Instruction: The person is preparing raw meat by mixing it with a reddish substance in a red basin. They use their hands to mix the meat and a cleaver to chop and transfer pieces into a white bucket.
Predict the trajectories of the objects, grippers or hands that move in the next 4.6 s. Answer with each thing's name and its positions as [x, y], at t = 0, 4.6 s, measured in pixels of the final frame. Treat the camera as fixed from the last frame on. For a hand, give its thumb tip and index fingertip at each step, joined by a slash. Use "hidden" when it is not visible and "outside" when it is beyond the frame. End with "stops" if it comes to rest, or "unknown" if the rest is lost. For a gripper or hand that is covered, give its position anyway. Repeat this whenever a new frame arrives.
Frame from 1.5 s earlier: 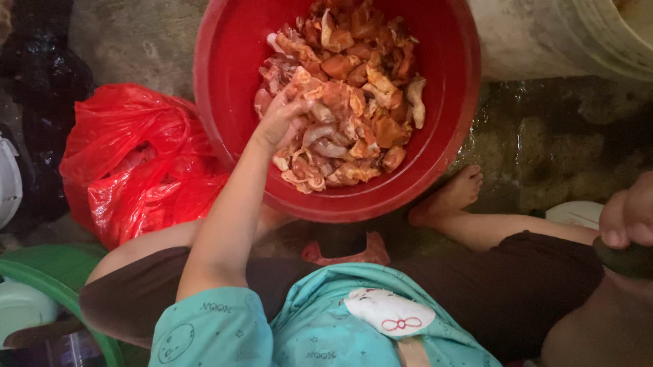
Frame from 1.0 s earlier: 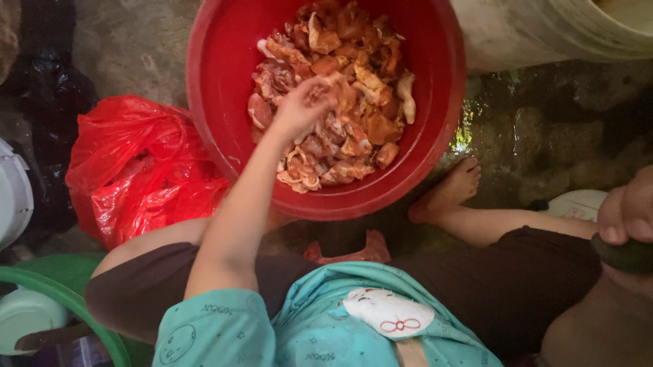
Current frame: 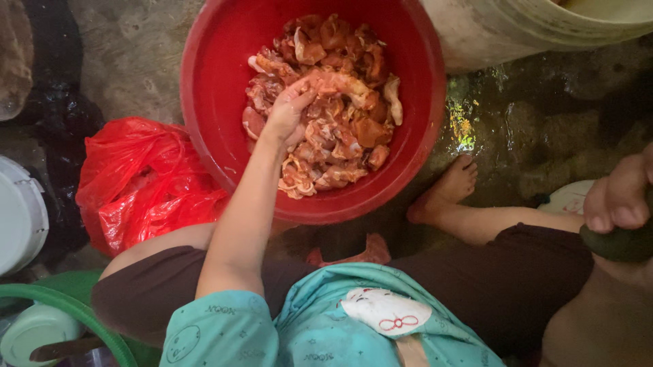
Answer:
cleaver with dark green handle: [618, 243] outside
pile of seasoned raw meat: [322, 107] [332, 89]
left hand: [315, 87]/[322, 71] outside
right hand: outside/[652, 189] outside

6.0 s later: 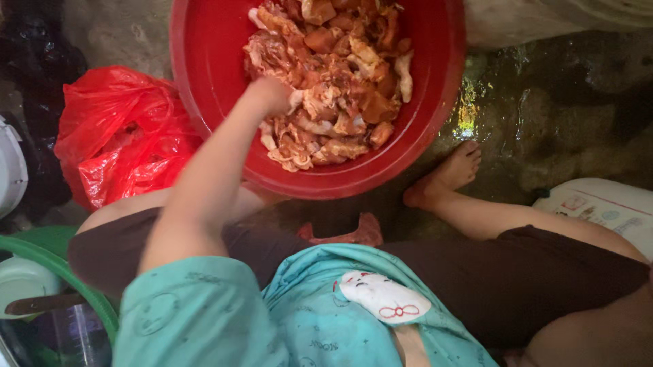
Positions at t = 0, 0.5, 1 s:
pile of seasoned raw meat: [329, 82] [315, 87] [308, 81]
left hand: [292, 99]/[277, 93] [287, 92]/[270, 94] [304, 71]/[305, 62]

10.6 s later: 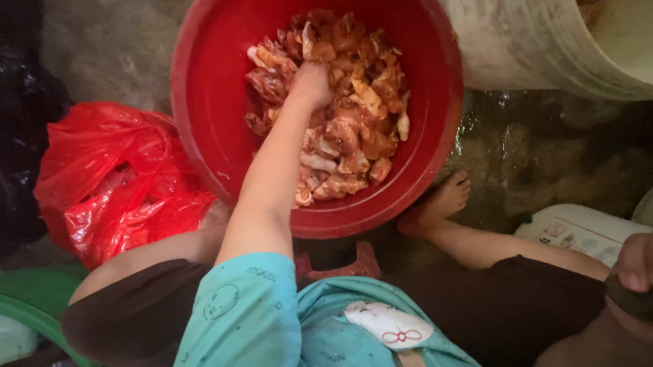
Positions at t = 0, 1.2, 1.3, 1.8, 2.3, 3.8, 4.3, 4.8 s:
cleaver with dark green handle: hidden outside [650, 182] [632, 192] [620, 195] [632, 162] [623, 148] [606, 137]
pile of seasoned raw meat: [332, 110] [422, 213] [422, 213] [360, 132] [334, 134] [362, 171] [324, 127] [322, 124]
left hand: [328, 91]/[325, 75] [424, 73]/[448, 15] [394, 121]/[419, 77] [342, 160]/[363, 135] [266, 140]/[267, 106] [379, 89]/[407, 68] [342, 112]/[340, 84] [283, 106]/[266, 88]

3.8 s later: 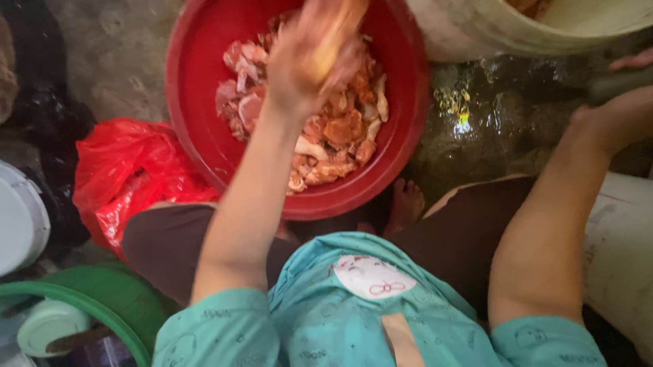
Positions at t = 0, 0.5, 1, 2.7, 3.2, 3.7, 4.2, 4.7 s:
cleaver with dark green handle: [622, 86] [610, 72] [593, 65] hidden [590, 65] [596, 61] [588, 68] [592, 62]
pile of seasoned raw meat: [318, 117] [307, 101] [307, 100] [310, 96] [306, 96] [300, 91] stops
left hand: [316, 34]/[339, 10] [321, 84]/[314, 56] [265, 86]/[249, 73] [274, 98]/[265, 73] [284, 117]/[287, 111] [349, 115]/[351, 105] [305, 98]/[307, 81] [359, 121]/[365, 108]
right hand: outside/[643, 72] outside/[625, 61] [628, 49]/[605, 56] unknown

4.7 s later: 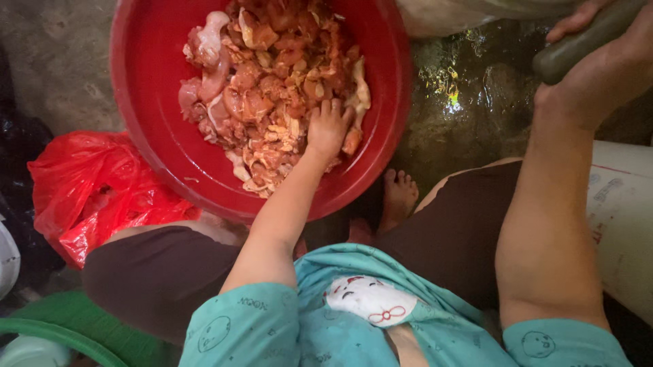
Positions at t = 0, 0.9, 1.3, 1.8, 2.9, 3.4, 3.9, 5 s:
cleaver with dark green handle: [586, 44] [571, 46] [579, 56] [334, 55] [230, 72] [232, 52] [269, 7] [201, 76]
pile of seasoned raw meat: [276, 96] [272, 96] [269, 130] stops
meat piece with pale yellow skin: hidden [295, 101] [267, 87] [207, 86] [194, 96] [214, 104] [233, 114] [198, 94]
left hand: [342, 121]/[346, 106] [296, 126]/[293, 90] [279, 99]/[279, 87] [241, 101]/[229, 71] [190, 94]/[158, 56] [209, 100]/[191, 61] [209, 103]/[209, 69] [157, 82]/[167, 57]
right hand: [650, 10]/[596, 24] [639, 2]/[597, 9] outside/[611, 20] [377, 163]/[396, 103] [294, 178]/[299, 126] [282, 158]/[290, 107] [296, 118]/[313, 54] [268, 184]/[270, 124]

